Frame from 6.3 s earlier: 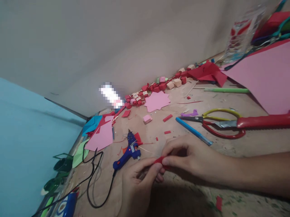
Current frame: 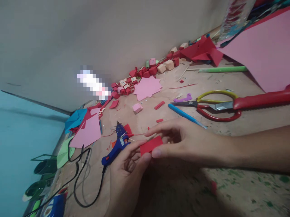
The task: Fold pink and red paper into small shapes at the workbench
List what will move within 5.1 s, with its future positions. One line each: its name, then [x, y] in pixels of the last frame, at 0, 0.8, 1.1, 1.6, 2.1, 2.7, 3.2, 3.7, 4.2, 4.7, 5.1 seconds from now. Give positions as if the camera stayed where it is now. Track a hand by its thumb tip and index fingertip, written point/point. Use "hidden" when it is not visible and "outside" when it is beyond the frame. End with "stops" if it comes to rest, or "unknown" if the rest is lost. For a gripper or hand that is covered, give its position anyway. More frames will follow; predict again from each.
small folded red paper: [151, 146] [155, 154] [156, 143] [155, 147] [143, 139] [145, 139] [148, 141] [149, 146] [152, 150] [153, 149] [152, 153]
left hand: [151, 149]/[146, 142] [145, 148]/[142, 142] [155, 159]/[149, 150] [151, 155]/[152, 158] [139, 147]/[137, 148] [142, 148]/[140, 147] [144, 152]/[141, 151] [146, 149]/[148, 149] [149, 152]/[149, 149] [149, 152]/[152, 155] [148, 154]/[151, 155]
right hand: [150, 152]/[145, 141] [155, 151]/[156, 155] [153, 141]/[154, 145] [155, 146]/[155, 152] [156, 150]/[153, 148] [154, 146]/[157, 150] [152, 150]/[146, 132] [148, 153]/[153, 155] [149, 161]/[157, 165] [149, 159]/[157, 163] [148, 162]/[159, 170]

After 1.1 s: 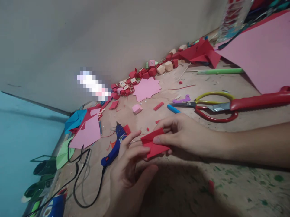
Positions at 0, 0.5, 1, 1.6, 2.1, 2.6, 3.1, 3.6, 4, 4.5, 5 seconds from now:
small folded red paper: [155, 143] [154, 148] [142, 140] [144, 140] [147, 141] [148, 146] [151, 151] [152, 150] [151, 153] [151, 158] [152, 159]
left hand: [154, 159]/[148, 151] [150, 156]/[151, 158] [138, 148]/[136, 148] [141, 148]/[140, 148] [144, 152]/[140, 151] [145, 149]/[147, 149] [148, 153]/[148, 150] [148, 153]/[151, 155] [147, 154]/[150, 155] [149, 155]/[152, 157] [152, 158]/[156, 161]
right hand: [152, 142]/[153, 145] [154, 146]/[154, 152] [155, 150]/[152, 148] [153, 146]/[156, 151] [151, 151]/[145, 133] [147, 153]/[152, 156] [148, 162]/[156, 165] [148, 160]/[156, 163] [147, 162]/[158, 170] [147, 160]/[150, 162] [147, 156]/[153, 160]

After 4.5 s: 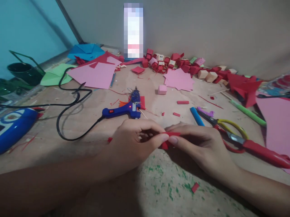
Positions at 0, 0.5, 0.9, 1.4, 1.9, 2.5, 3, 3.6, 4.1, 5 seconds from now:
small folded red paper: [169, 139] [168, 141] [171, 141] [173, 141] [175, 140] [173, 142] [179, 135] [164, 134] [170, 130] [170, 137]
left hand: [165, 136]/[169, 140] [166, 140]/[168, 145] [167, 146]/[167, 152] [162, 143]/[160, 151] [163, 145]/[160, 155] [164, 146]/[162, 154] unknown
right hand: [167, 139]/[164, 142] [170, 136]/[169, 142] [173, 134]/[173, 141] [178, 131]/[179, 139] [182, 131]/[183, 137] [182, 136]/[175, 145] [178, 137]/[185, 149] [167, 140]/[170, 151] [175, 124]/[175, 128] [174, 132]/[168, 129]

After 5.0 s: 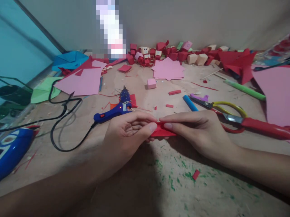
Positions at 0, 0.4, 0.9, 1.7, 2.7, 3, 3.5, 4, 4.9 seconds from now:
small folded red paper: [161, 130] [159, 126] [160, 126] [158, 127] [158, 124] [159, 124] [158, 124] [158, 125] [160, 132]
left hand: [157, 122]/[158, 123] [154, 122]/[155, 119] [154, 123]/[156, 119] [155, 121]/[156, 117] [153, 117]/[155, 122] [152, 118]/[154, 124] [151, 116]/[155, 125] [150, 117]/[154, 122] [155, 123]/[158, 129]
right hand: [165, 124]/[158, 122] [163, 120]/[159, 121] [162, 123]/[160, 123] [160, 123]/[158, 127] [168, 114]/[166, 131] [165, 118]/[167, 133] [165, 119]/[168, 136] [163, 121]/[164, 133] [163, 124]/[162, 136]

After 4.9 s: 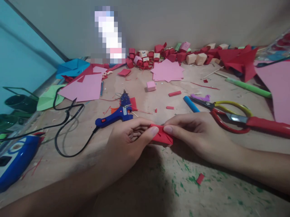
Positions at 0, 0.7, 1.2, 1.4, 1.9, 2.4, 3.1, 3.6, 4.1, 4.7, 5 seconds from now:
small folded red paper: [161, 135] [160, 144] [157, 137] [159, 138] [159, 139] [160, 135] [166, 132] [165, 132] [164, 127] [162, 133] [161, 129]
left hand: [156, 127]/[159, 132] [158, 132]/[161, 144] [153, 126]/[156, 135] [153, 127]/[156, 137] [152, 127]/[155, 139] [152, 126]/[157, 134] [153, 131]/[162, 127] [157, 135]/[161, 131] [156, 126]/[154, 115] [157, 128]/[156, 126] [157, 125]/[151, 124]
right hand: [163, 127]/[163, 139] [159, 135]/[164, 147] [160, 130]/[164, 143] [161, 130]/[169, 147] [161, 130]/[170, 148] [164, 127]/[171, 141] [165, 122]/[169, 132] [163, 130]/[160, 133] [165, 125]/[160, 122] [165, 125]/[157, 124] [165, 126]/[162, 132]

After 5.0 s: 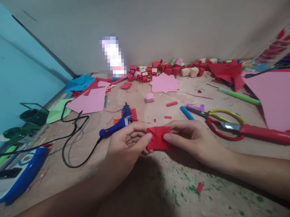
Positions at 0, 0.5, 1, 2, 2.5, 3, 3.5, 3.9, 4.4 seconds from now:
small folded red paper: [158, 138] [159, 137] [161, 138] [163, 134] [161, 133] [154, 128] [154, 127] [154, 128] [160, 136]
left hand: [155, 135]/[150, 134] [154, 134]/[149, 132] [152, 136]/[151, 127] [157, 145]/[162, 139] [155, 140]/[160, 144] [150, 134]/[153, 138] [153, 137]/[153, 134] [149, 135]/[150, 136] [154, 141]/[149, 126]
right hand: [161, 136]/[160, 141] [160, 135]/[168, 146] [160, 139]/[166, 149] [162, 136]/[161, 141] [160, 136]/[162, 146] [164, 131]/[167, 122] [162, 135]/[165, 140] [160, 136]/[164, 140] [157, 141]/[157, 140]

